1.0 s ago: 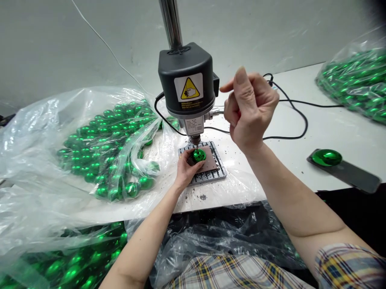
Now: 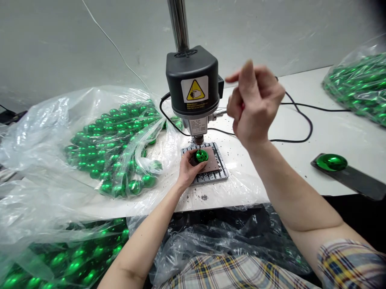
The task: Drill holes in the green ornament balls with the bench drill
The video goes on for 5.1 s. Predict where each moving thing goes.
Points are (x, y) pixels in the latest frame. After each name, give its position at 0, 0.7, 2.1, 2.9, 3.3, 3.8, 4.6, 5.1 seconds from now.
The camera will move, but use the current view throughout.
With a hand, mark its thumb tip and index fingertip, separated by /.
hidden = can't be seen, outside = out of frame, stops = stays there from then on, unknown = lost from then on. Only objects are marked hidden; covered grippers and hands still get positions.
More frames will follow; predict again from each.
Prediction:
shiny green ornament ball: hidden hidden (182, 152) (193, 154) (202, 157) (202, 156) (202, 156) (215, 209)
bench drill feed lever: (226, 112) (222, 107) (227, 104) (230, 103) (231, 103) (231, 110) (230, 122) (228, 107)
left hand: (207, 161)/(198, 151) (198, 209)/(209, 203) (179, 149)/(180, 145) (197, 157)/(190, 149) (207, 163)/(200, 150) (209, 162)/(201, 150) (209, 162)/(201, 150) (223, 216)/(217, 196)
right hand: (248, 69)/(229, 92) (230, 42)/(220, 63) (249, 9)/(224, 64) outside/(225, 65) outside/(227, 66) (248, 49)/(225, 88) (233, 132)/(226, 133) (258, 11)/(224, 66)

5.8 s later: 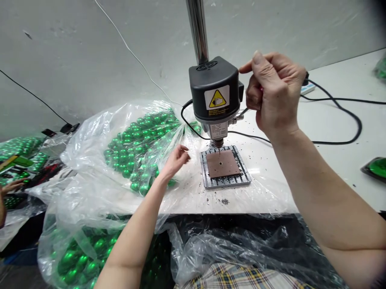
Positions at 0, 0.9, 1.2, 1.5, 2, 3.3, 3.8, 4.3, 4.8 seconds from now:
shiny green ornament ball: hidden (188, 147) (206, 154) (214, 155) (215, 156) (221, 158) (221, 159) (240, 237) hidden
bench drill feed lever: (246, 109) (249, 108) (249, 109) (250, 109) (252, 108) (250, 121) (248, 125) (246, 112) (243, 112)
left hand: (187, 154)/(189, 152) (188, 145)/(189, 141) (206, 152)/(206, 150) (219, 155)/(212, 148) (218, 157)/(213, 150) (227, 164)/(220, 151) (228, 163)/(220, 152) (243, 252)/(245, 227) (198, 160)/(201, 162)
right hand: (253, 46)/(244, 74) (258, 51)/(243, 78) (260, 51)/(242, 77) (267, 41)/(245, 78) (274, 25)/(247, 72) (253, 128)/(255, 124) (250, 133)/(251, 130) (249, 62)/(244, 74) (246, 69)/(243, 73)

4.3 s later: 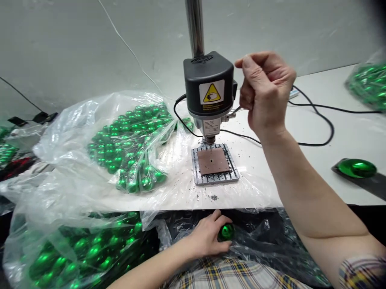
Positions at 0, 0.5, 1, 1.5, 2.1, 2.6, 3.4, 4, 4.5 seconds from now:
shiny green ornament ball: hidden hidden hidden (180, 144) (206, 154) (219, 155) (221, 164) (196, 155) (207, 154)
bench drill feed lever: (239, 108) (236, 108) (237, 104) (238, 107) (242, 106) (243, 106) stops
left hand: (229, 245)/(232, 222) (189, 157)/(192, 159) (166, 143)/(164, 135) (174, 142)/(180, 142) (209, 154)/(204, 149) (190, 155)/(191, 148) (229, 173)/(228, 165) (199, 151)/(194, 149) (212, 156)/(205, 148)
right hand: (245, 56)/(238, 70) (242, 63)/(238, 68) (243, 60)/(238, 68) (247, 47)/(236, 69) (246, 48)/(238, 68) (244, 54)/(240, 70) (248, 48)/(238, 66) (249, 44)/(240, 65) (240, 53)/(240, 64)

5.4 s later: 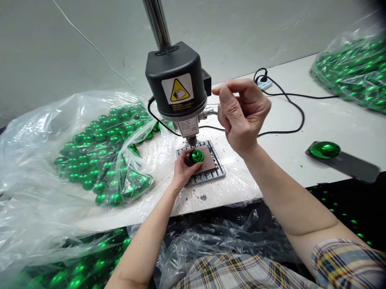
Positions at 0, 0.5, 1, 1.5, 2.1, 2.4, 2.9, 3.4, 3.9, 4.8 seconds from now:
shiny green ornament ball: (197, 157) (197, 156) (209, 197) hidden hidden hidden hidden hidden hidden hidden
shiny green ornament ball: hidden hidden hidden hidden hidden (143, 143) (176, 154) (190, 155) (196, 156) (197, 157)
bench drill feed lever: (217, 113) (215, 120) (213, 102) (212, 105) (210, 103) (210, 103) (213, 101) (215, 101) (216, 101) (217, 114)
left hand: (203, 162)/(194, 151) (203, 163)/(194, 152) (217, 208)/(210, 190) (221, 259)/(223, 236) (141, 154)/(138, 152) (145, 140)/(144, 136) (172, 151)/(172, 147) (194, 157)/(182, 151) (202, 163)/(194, 151) (203, 161)/(193, 152)
right hand: (222, 94)/(216, 99) (218, 136)/(216, 133) (202, 37)/(203, 43) (205, 62)/(201, 53) (206, 62)/(201, 50) (202, 58)/(201, 51) (200, 32)/(201, 52) (203, 42)/(204, 49) (205, 45)/(205, 50) (216, 95)/(212, 98)

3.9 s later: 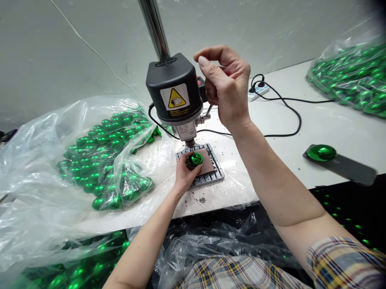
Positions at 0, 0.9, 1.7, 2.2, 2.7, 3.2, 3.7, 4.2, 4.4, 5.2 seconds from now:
shiny green ornament ball: (195, 159) (196, 160) (196, 159) (221, 219) hidden hidden hidden hidden hidden hidden
shiny green ornament ball: hidden hidden hidden hidden hidden hidden (155, 146) (181, 161) (187, 158) (196, 159)
bench drill feed lever: (210, 108) (211, 120) (211, 117) (209, 109) (205, 109) (202, 107) (204, 107) (209, 108) (210, 108) (211, 113)
left hand: (201, 165)/(193, 154) (202, 164)/(192, 155) (203, 164)/(192, 155) (227, 238)/(229, 220) (212, 240)/(216, 230) (157, 141)/(154, 137) (158, 147)/(154, 138) (181, 162)/(176, 154) (191, 162)/(182, 154) (202, 165)/(193, 155)
right hand: (199, 59)/(199, 63) (209, 103)/(206, 105) (207, 93)/(206, 90) (194, 60)/(197, 64) (195, 68)/(194, 65) (197, 70)/(192, 65) (195, 67)/(193, 66) (193, 57)/(195, 65) (195, 61)/(195, 64) (199, 77)/(199, 79)

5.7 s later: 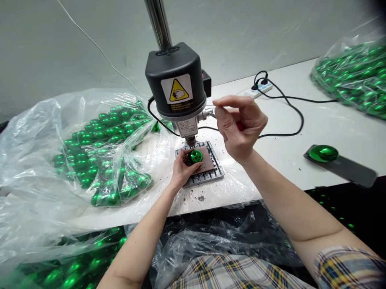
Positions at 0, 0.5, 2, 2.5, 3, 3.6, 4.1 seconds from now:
shiny green ornament ball: hidden hidden hidden hidden hidden (141, 144) (151, 173)
bench drill feed lever: (215, 116) (216, 114) (204, 99) (204, 101) (204, 104) stops
clear plastic bag of green balls: (99, 150) (99, 150) hidden (83, 157) (96, 163) (94, 159) (94, 159)
right hand: (215, 113)/(215, 108) (218, 100)/(216, 96) (199, 58)/(194, 53) (198, 60)/(194, 53) (196, 62)/(196, 55) (192, 58)/(198, 58) (189, 54)/(199, 56)

